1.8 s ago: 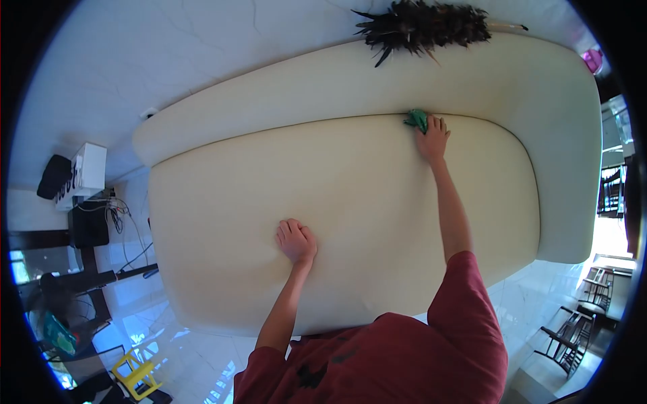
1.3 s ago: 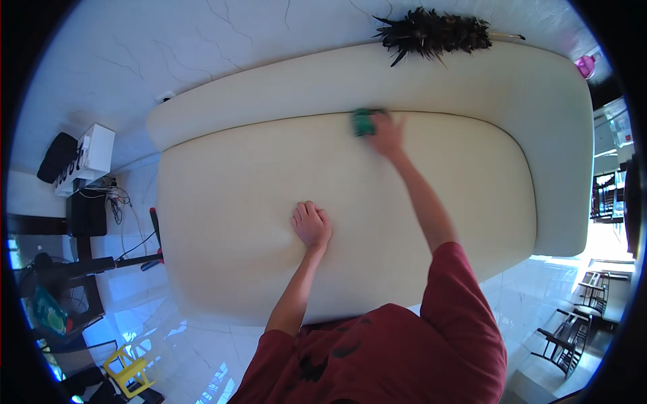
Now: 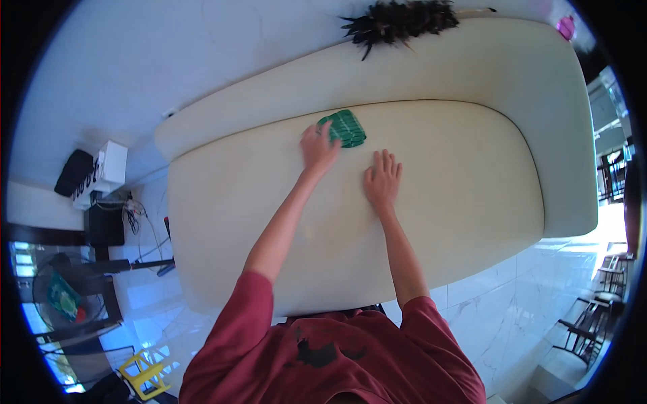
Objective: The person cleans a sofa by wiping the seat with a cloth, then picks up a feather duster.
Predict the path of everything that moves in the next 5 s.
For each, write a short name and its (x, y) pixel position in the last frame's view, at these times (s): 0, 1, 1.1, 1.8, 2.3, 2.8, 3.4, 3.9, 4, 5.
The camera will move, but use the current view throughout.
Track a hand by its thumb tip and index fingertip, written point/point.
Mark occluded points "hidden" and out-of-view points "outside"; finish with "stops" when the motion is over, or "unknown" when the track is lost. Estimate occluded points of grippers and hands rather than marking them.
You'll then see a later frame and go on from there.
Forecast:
green cleaning cloth: (344, 128) (319, 125) (296, 129) (187, 159) (172, 206) (173, 180) (237, 149) (290, 135) (340, 129) (447, 134)
left hand: (337, 141)/(328, 122) (340, 120)/(334, 109) (310, 125)/(306, 116) (192, 154)/(186, 150) (168, 200)/(170, 205) (174, 177)/(169, 178) (248, 147)/(240, 137) (308, 128)/(298, 116) (360, 128)/(351, 114) (242, 239)/(231, 232)
right hand: (371, 169)/(379, 152) (379, 172)/(380, 154) (379, 171)/(379, 153) (381, 172)/(382, 154) (379, 171)/(380, 153) (379, 171)/(381, 152) (380, 173)/(380, 153) (375, 175)/(379, 156) (374, 175)/(379, 156) (442, 133)/(451, 124)

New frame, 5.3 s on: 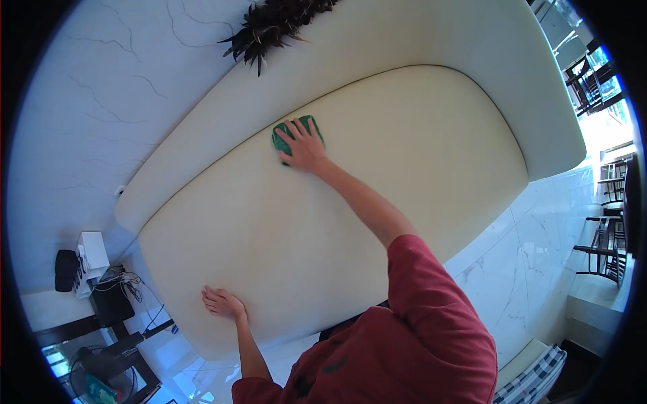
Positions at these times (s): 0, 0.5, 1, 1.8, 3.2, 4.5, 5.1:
green cleaning cloth: (297, 138) (350, 132) (414, 185) (453, 141) (453, 150) (490, 185) (491, 216)
left hand: (216, 291)/(204, 289) (217, 289)/(205, 288) (218, 289)/(205, 286) (313, 293)/(306, 280) (314, 293)/(306, 279) (309, 294)/(303, 279) (308, 293)/(301, 279)
right hand: (280, 155)/(278, 129) (333, 143)/(337, 118) (391, 187)/(404, 164) (435, 137)/(447, 122) (435, 148)/(444, 130) (477, 183)/(489, 168) (495, 212)/(498, 212)

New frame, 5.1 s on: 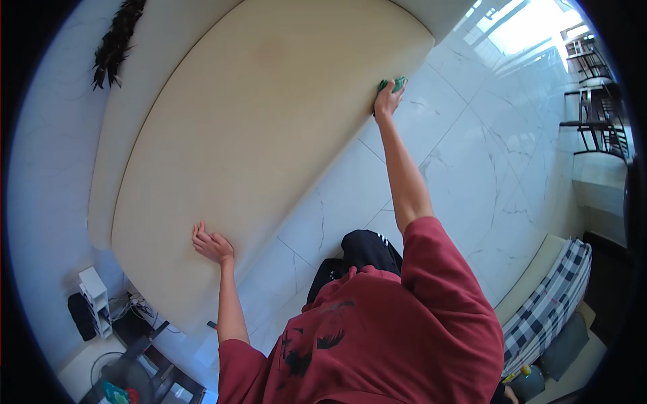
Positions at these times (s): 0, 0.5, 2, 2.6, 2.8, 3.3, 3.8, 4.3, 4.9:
green cleaning cloth: (392, 87) (374, 115) (286, 125) (271, 145) (261, 151) (264, 158) (253, 160) (253, 158) (238, 184)
left hand: (210, 234)/(200, 223) (212, 235)/(201, 224) (216, 230)/(204, 222) (215, 231)/(203, 223) (195, 246)/(190, 239) unknown
right hand: (391, 79)/(404, 81) (385, 98)/(374, 100) (285, 135)/(276, 107) (271, 162)/(258, 135) (252, 166)/(252, 138) (256, 170)/(253, 143) (247, 177)/(238, 151) (242, 174)/(237, 150) (234, 199)/(225, 175)

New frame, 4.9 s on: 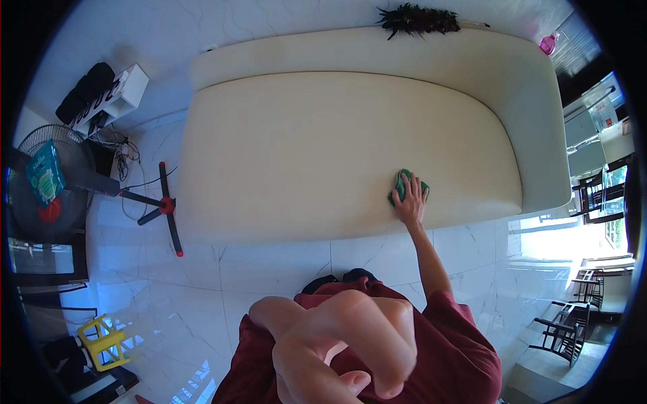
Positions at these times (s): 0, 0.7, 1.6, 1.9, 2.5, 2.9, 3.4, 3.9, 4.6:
green cleaning cloth: (408, 187) (422, 169) (376, 185) (369, 180) (357, 169) (356, 178) (358, 133) (369, 158) (243, 117)
left hand: outside (534, 231)/(540, 269) (495, 259)/(515, 265) (461, 273)/(457, 265) (363, 180)/(351, 160) (378, 191)/(378, 169) (379, 140)/(378, 122) (390, 168)/(395, 155) (261, 107)/(251, 97)
right hand: (394, 191)/(405, 174) (409, 171)/(420, 157) (361, 197)/(368, 172) (350, 186)/(362, 165) (363, 175)/(364, 167) (429, 172)/(430, 172) stops

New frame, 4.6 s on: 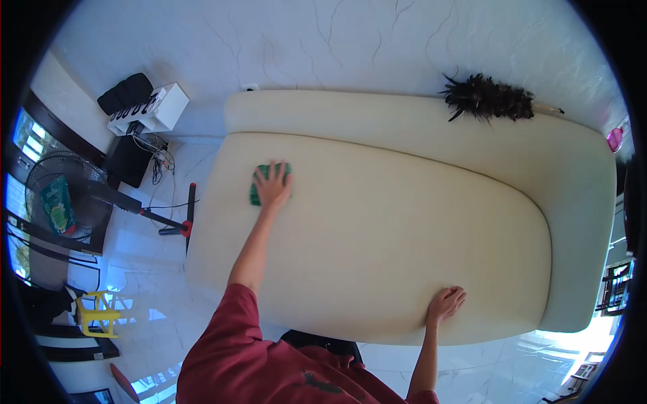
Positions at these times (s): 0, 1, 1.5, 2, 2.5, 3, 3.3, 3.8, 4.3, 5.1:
green cleaning cloth: (270, 183) (217, 211) (243, 163) (220, 209) (202, 216) (196, 260) (204, 284) (203, 284) (273, 313) (259, 302)
left hand: (291, 176)/(283, 161) (231, 200)/(223, 187) (262, 156)/(255, 140) (235, 201)/(228, 187) (200, 204)/(204, 200) (189, 252)/(193, 250) (200, 279)/(191, 277) (196, 280)/(190, 279) (256, 304)/(252, 307) (233, 274)/(222, 261)
right hand: (451, 291)/(452, 290) (454, 290)/(456, 290) (462, 288)/(465, 288) (458, 289)/(460, 288) (460, 288)/(463, 287) (462, 284)/(466, 284) (460, 283)/(464, 283) (456, 286)/(461, 284) (327, 298)/(326, 292) (271, 319)/(255, 311)

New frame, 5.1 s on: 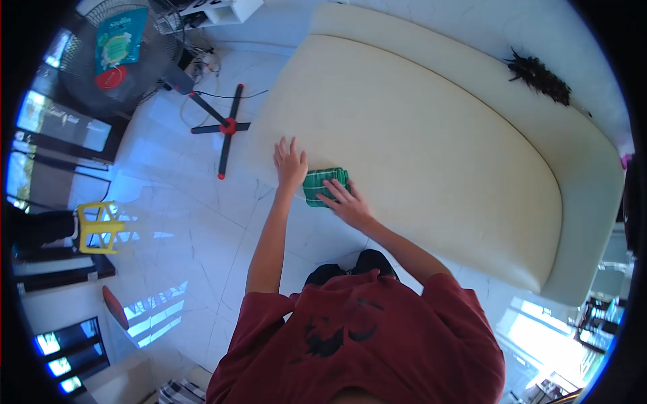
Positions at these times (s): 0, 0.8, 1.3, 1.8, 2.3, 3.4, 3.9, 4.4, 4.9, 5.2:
green cleaning cloth: (326, 187) (429, 220) (462, 232) (472, 260) (442, 258) (375, 226) (271, 187) (267, 191) (267, 188) (374, 190)
left hand: (302, 154)/(293, 139) (301, 157)/(292, 139) (384, 164)/(385, 148) (379, 163)/(383, 148) (378, 162)/(382, 147) (377, 217)/(387, 219) (256, 174)/(272, 165) (249, 186)/(257, 181) (260, 180)/(260, 183) (390, 201)/(384, 199)
right hand: (333, 209)/(321, 195) (416, 213)/(422, 198) (444, 229)/(465, 216) (475, 252)/(480, 270) (462, 263)/(456, 259) (406, 238)/(394, 236) (446, 194)/(447, 192) (446, 199)/(448, 195) stops

